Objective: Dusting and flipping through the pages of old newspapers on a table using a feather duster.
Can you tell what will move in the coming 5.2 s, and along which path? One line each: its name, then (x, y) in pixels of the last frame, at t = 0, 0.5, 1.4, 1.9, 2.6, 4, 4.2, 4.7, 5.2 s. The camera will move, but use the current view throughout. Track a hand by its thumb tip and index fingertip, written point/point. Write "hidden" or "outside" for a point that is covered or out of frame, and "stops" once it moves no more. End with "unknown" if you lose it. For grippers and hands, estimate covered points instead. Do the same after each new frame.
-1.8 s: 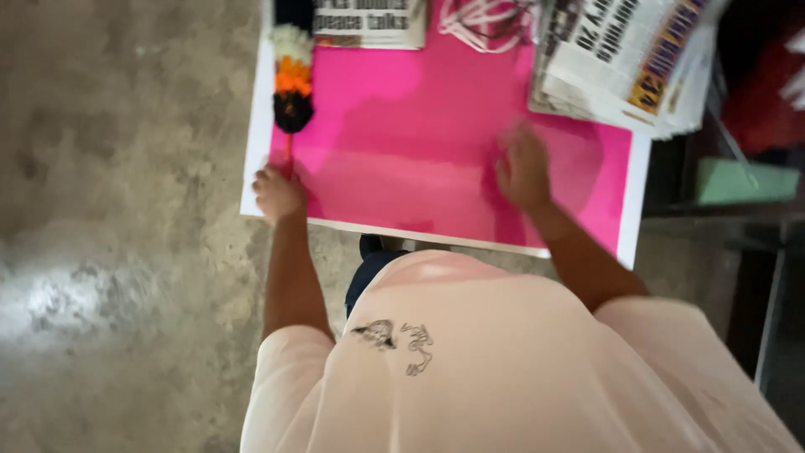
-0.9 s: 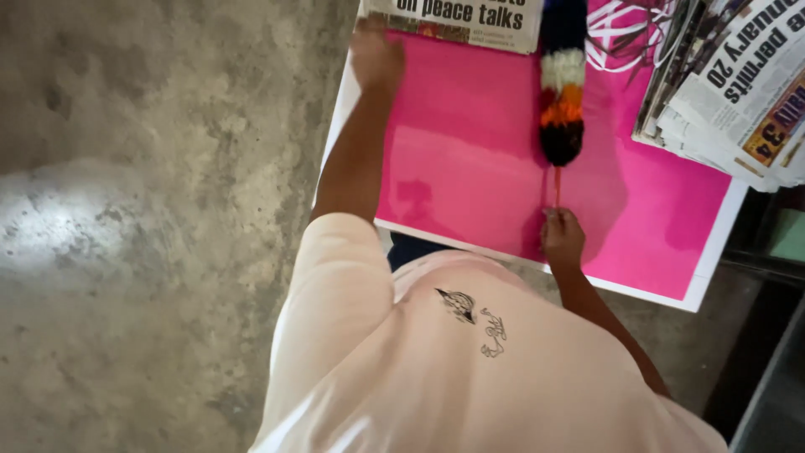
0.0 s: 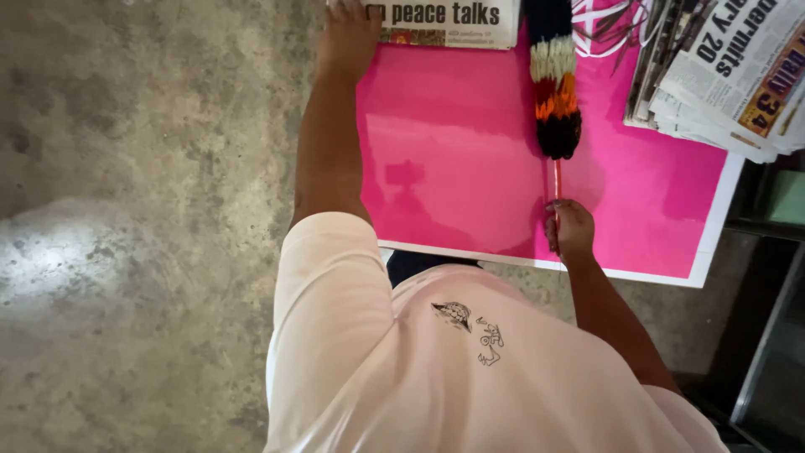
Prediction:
multicolored duster with red handle: (556, 98) (559, 101) (561, 165) (583, 188) (614, 183) (605, 184) (559, 188) (596, 196) (417, 128)
Gold Star Daily newspaper with Christmas clash headline: (434, 19) (448, 25) (511, 180) (499, 177) (507, 180) (496, 183) (493, 184) (504, 181) (504, 181)
left hand: (359, 37)/(366, 4) (372, 39)/(378, 26) (453, 212)/(456, 203) (443, 218)/(451, 200) (449, 223)/(456, 216) (449, 205)/(425, 174) (445, 202)/(419, 174) (449, 200)/(437, 172) (409, 174)/(406, 164)
right hand: (561, 204)/(553, 208) (561, 207)/(552, 210) (576, 235)/(574, 219) (592, 260)/(591, 235) (609, 256)/(613, 233) (602, 264)/(606, 239) (572, 269)/(566, 246) (595, 272)/(601, 248) (498, 231)/(500, 200)

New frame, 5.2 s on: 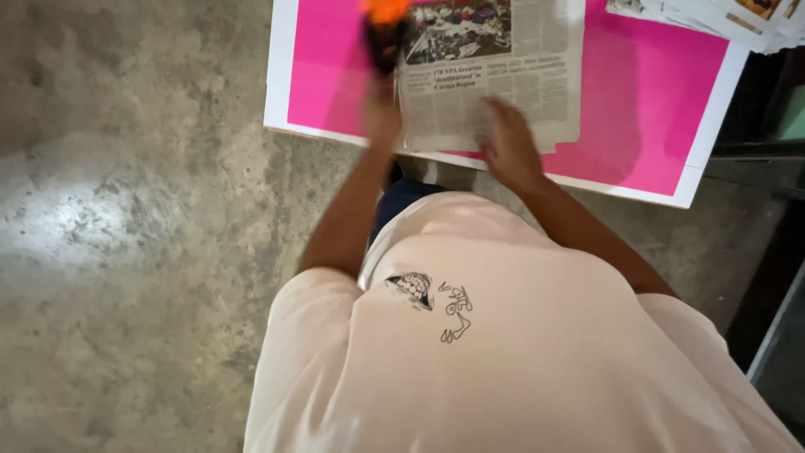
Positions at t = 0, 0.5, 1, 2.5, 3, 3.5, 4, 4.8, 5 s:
multicolored duster with red handle: (385, 10) (315, 35) stops
Gold Star Daily newspaper with Christmas clash headline: (491, 73) (487, 88) (485, 81) (524, 66) (621, 43) (508, 53) (512, 47) (561, 15) (566, 16)
left hand: (388, 89)/(385, 79) (348, 110)/(334, 96) (419, 118)/(389, 102) (468, 92)/(470, 74) outside (435, 61)/(434, 53) (431, 55)/(432, 41) (482, 24)/(479, 19) (495, 15)/(489, 13)
right hand: (483, 141)/(484, 103) (527, 144)/(542, 110) (527, 139)/(554, 100) (540, 114)/(536, 83) (667, 160)/(660, 144) (472, 182)/(466, 151) (628, 8)/outside outside outside

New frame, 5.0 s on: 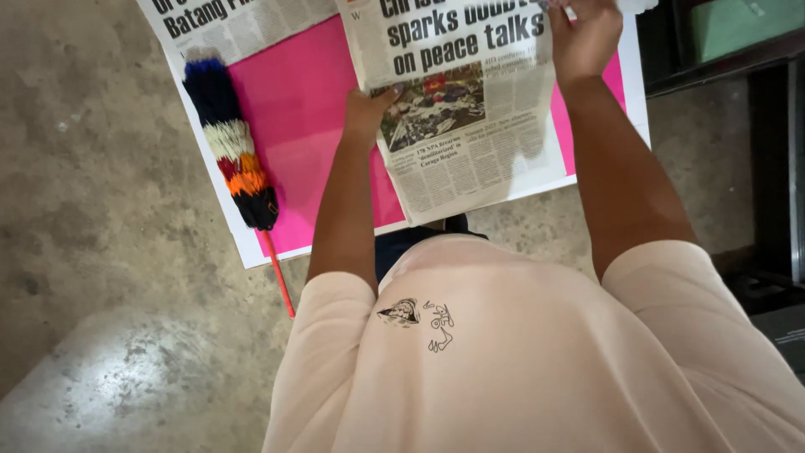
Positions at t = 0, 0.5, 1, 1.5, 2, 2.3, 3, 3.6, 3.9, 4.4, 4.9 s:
multicolored duster with red handle: (245, 176) (230, 156) (193, 185) (165, 264) (335, 134) (441, 117) (418, 118) (468, 176) (545, 129) (469, 73) (469, 82)
Gold Star Daily newspaper with Christmas clash headline: (455, 76) (453, 72) (417, 118) (369, 133) (377, 145) (374, 132) (374, 134) (375, 133) (375, 130) (381, 126) (381, 134)
left hand: (394, 92)/(389, 90) (271, 152)/(212, 150) (214, 192)/(205, 179) (190, 265)/(194, 252) (360, 181)/(347, 151) (427, 190)/(400, 157) (427, 206)/(405, 172) (431, 207)/(411, 173) (434, 212)/(415, 176) (433, 219)/(417, 176) (430, 220)/(414, 175)
right hand: (554, 2)/outside (541, 8)/(539, 18) (296, 121)/(269, 87) (331, 204)/(310, 187) (427, 207)/(410, 192) (502, 199)/(491, 175) (494, 195)/(474, 169) (531, 232)/(529, 213) (589, 221)/(583, 196) (518, 154)/(508, 125) (531, 162)/(516, 131)

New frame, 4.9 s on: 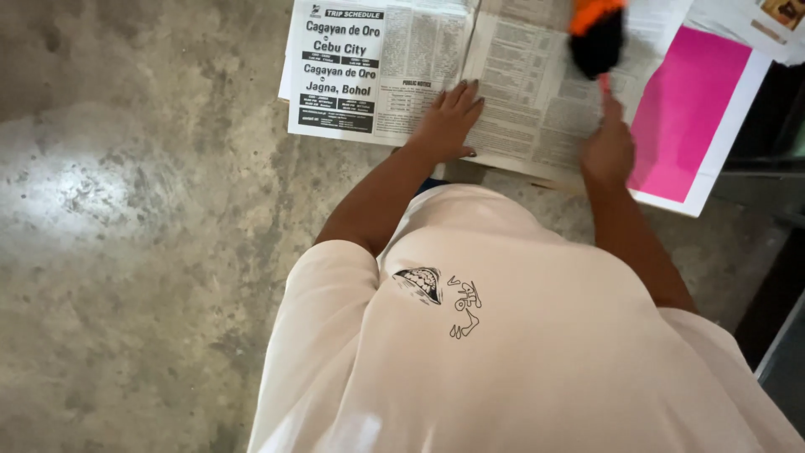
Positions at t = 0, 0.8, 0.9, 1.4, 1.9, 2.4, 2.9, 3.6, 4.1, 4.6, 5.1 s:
multicolored duster with red handle: (596, 13) (411, 79) (388, 111) (333, 122) (318, 2) outside outside (770, 43) (793, 50) (783, 60) (783, 60)
Gold Star Daily newspaper with Christmas clash headline: (470, 38) (482, 38) (471, 38) (454, 37) (468, 1) (465, 22) (471, 25) (466, 26) (460, 39) (464, 43) (463, 47)
left hand: (470, 153)/(480, 98) (383, 149)/(377, 145) (361, 172)/(353, 167) (317, 192)/(311, 190) (301, 103)/(297, 95) (262, 55)/(251, 46) (530, 83)/(544, 60) (543, 133)/(544, 136) (539, 129)/(528, 124) (532, 92)/(515, 110) (512, 76)/(513, 73)
right hand: (603, 134)/(608, 94) (451, 134)/(439, 94) (442, 135)/(431, 100) (440, 143)/(429, 110) (446, 144)/(436, 113) (448, 156)/(438, 126) (524, 114)/(524, 86) (713, 102)/(743, 57) (705, 80)/(712, 62) (668, 67)/(631, 74) (634, 85)/(631, 83)

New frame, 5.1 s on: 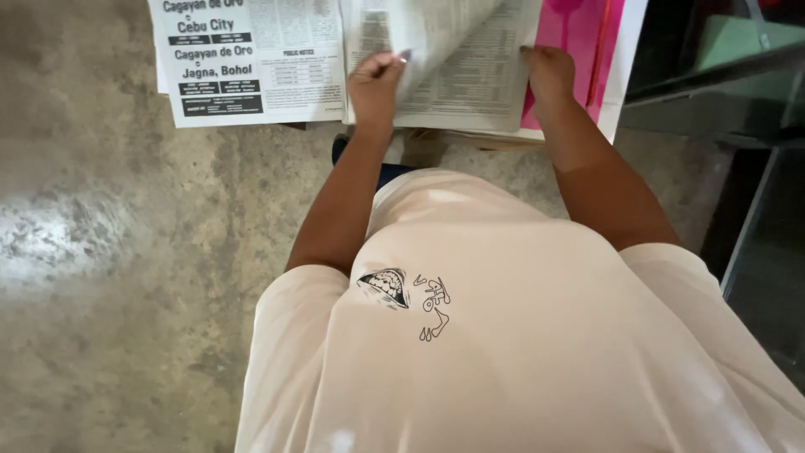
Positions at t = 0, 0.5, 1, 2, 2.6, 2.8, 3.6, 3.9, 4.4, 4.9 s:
multicolored duster with red handle: (602, 38) (602, 38) (602, 38) (602, 38) (602, 38) outside (387, 89) (390, 101) (413, 74) outside
Gold Star Daily newspaper with Christmas clash headline: (350, 38) (353, 46) (332, 35) outside outside (299, 4) (291, 30) (291, 23) (287, 2) outside
left hand: (402, 62)/(401, 59) (261, 107)/(263, 102) (205, 115)/(206, 117) (327, 114)/(328, 66) (323, 120)/(323, 71) (323, 124)/(317, 76) (325, 120)/(310, 66) (324, 122)/(309, 69) (327, 130)/(316, 75) (341, 143)/(327, 85)
right hand: (526, 54)/(525, 51) (521, 47)/(531, 39) (513, 18)/(515, 30) outside outside (548, 42)/(593, 21) (464, 171)/(461, 147) (462, 176)/(460, 154) (488, 165)/(492, 146) (403, 82)/(399, 46)

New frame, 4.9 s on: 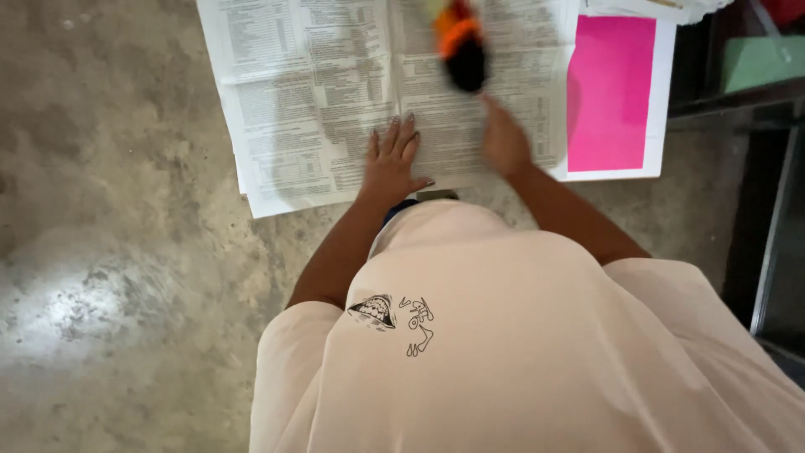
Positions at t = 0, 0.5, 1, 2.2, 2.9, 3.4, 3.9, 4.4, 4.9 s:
multicolored duster with red handle: (458, 28) (455, 50) (479, 15) (284, 156) (226, 74) (184, 73) (382, 17) (614, 41) (605, 27)
Gold Star Daily newspaper with Christmas clash headline: (392, 60) (395, 59) (417, 63) (402, 44) (368, 86) (362, 99) (366, 96) (369, 72) (382, 89)
left hand: (430, 185)/(416, 136) (431, 181)/(415, 133) (499, 117)/(495, 107) (283, 230)/(276, 228) (204, 154)/(195, 141) (169, 150)/(160, 140) (403, 116)/(406, 108) (471, 174)/(475, 157) (470, 166)/(471, 160)
right hand: (491, 125)/(486, 94) (502, 145)/(495, 112) (517, 120)/(525, 83) (417, 167)/(401, 147) (394, 205)/(378, 184) (399, 207)/(381, 191) (411, 163)/(411, 135) (608, 112)/(618, 87) (598, 112)/(610, 81)

